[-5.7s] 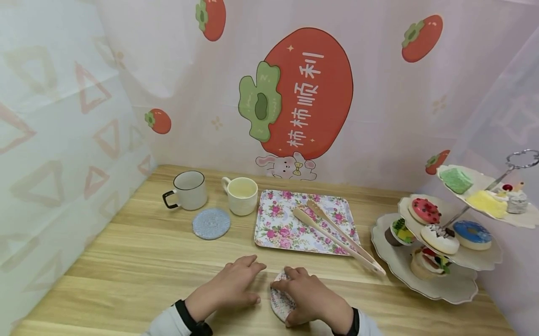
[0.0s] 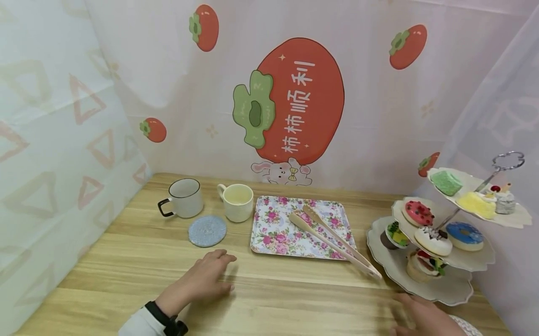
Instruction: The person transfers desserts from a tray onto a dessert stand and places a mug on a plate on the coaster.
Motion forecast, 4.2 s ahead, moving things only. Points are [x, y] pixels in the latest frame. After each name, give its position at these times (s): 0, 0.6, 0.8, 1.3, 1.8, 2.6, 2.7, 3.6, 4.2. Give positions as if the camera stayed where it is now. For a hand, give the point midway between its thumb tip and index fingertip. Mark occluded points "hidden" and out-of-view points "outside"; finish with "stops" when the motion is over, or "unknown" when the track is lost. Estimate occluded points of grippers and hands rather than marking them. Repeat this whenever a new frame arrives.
blue round coaster: [207, 231] [207, 231] [207, 231] [207, 231] [207, 231] [211, 228] [211, 229] [212, 241] [216, 252]
left hand: [230, 274] [228, 266] [225, 264] [215, 254] [213, 238] [212, 234] [212, 234] [212, 249] [217, 260]
right hand: [388, 315] [337, 309] [324, 307] [305, 311] [295, 316] [292, 318] [292, 318] [294, 317] [294, 311]

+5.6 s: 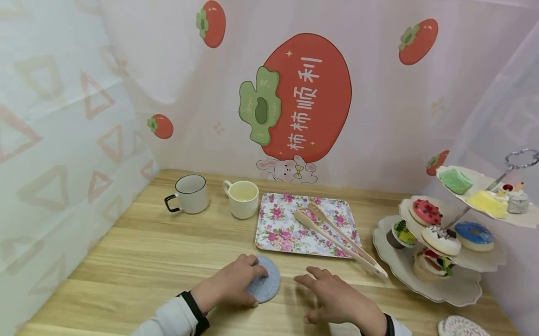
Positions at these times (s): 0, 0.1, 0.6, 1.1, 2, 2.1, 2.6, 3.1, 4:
blue round coaster: [261, 279] [265, 282] [283, 292] [284, 292] [275, 291] [275, 291] [275, 291] [284, 295] [301, 302]
left hand: [259, 292] [264, 296] [281, 307] [280, 307] [243, 263] [240, 260] stops
right hand: [294, 302] [294, 302] [296, 300] [295, 298] [266, 300] stops

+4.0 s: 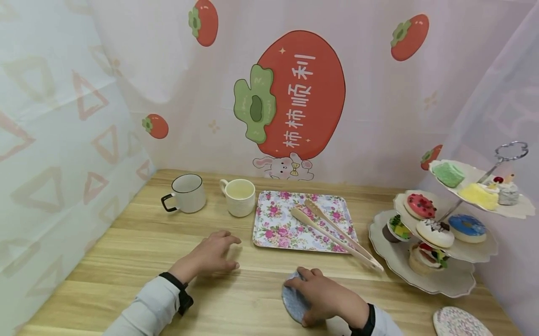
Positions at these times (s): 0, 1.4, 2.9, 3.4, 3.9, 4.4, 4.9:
blue round coaster: [298, 298] [340, 310] [391, 315] [391, 315] [398, 312] stops
left hand: [235, 256] [237, 253] [236, 254] [237, 251] [235, 231] [226, 210] [226, 201]
right hand: [289, 306] [327, 317] [377, 315] [376, 315] [349, 312] [323, 311] [316, 312]

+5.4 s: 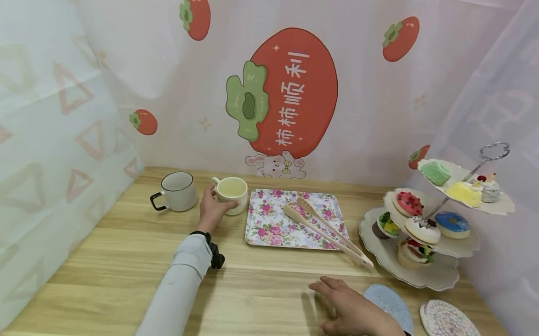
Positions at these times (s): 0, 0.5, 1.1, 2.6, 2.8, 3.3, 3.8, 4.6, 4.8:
cream yellow mug: [232, 195] [232, 195] [232, 195] [245, 206] [253, 212] [266, 227] [277, 242] [293, 269] [297, 275]
left hand: [221, 193] [225, 193] [227, 192] [240, 203] [247, 210] [261, 225] [271, 240] [287, 267] [290, 272]
right hand: [309, 309] [312, 311] [308, 312] [303, 293] [301, 289] [301, 282] [300, 273] [299, 275] [299, 280]

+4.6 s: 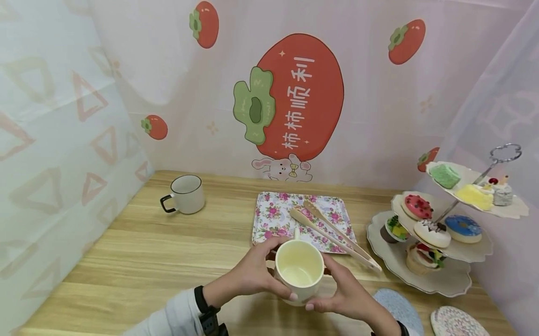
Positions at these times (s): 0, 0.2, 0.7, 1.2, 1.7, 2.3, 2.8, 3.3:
cream yellow mug: [299, 271] [303, 277] [307, 279] [307, 280] [309, 281] [333, 285] [366, 291] [405, 302]
left hand: [292, 269] [296, 275] [300, 278] [301, 278] [300, 279] [285, 273] [275, 265] [269, 267]
right hand: [305, 277] [305, 282] [307, 282] [306, 282] [308, 284] [333, 286] [367, 293] [407, 304]

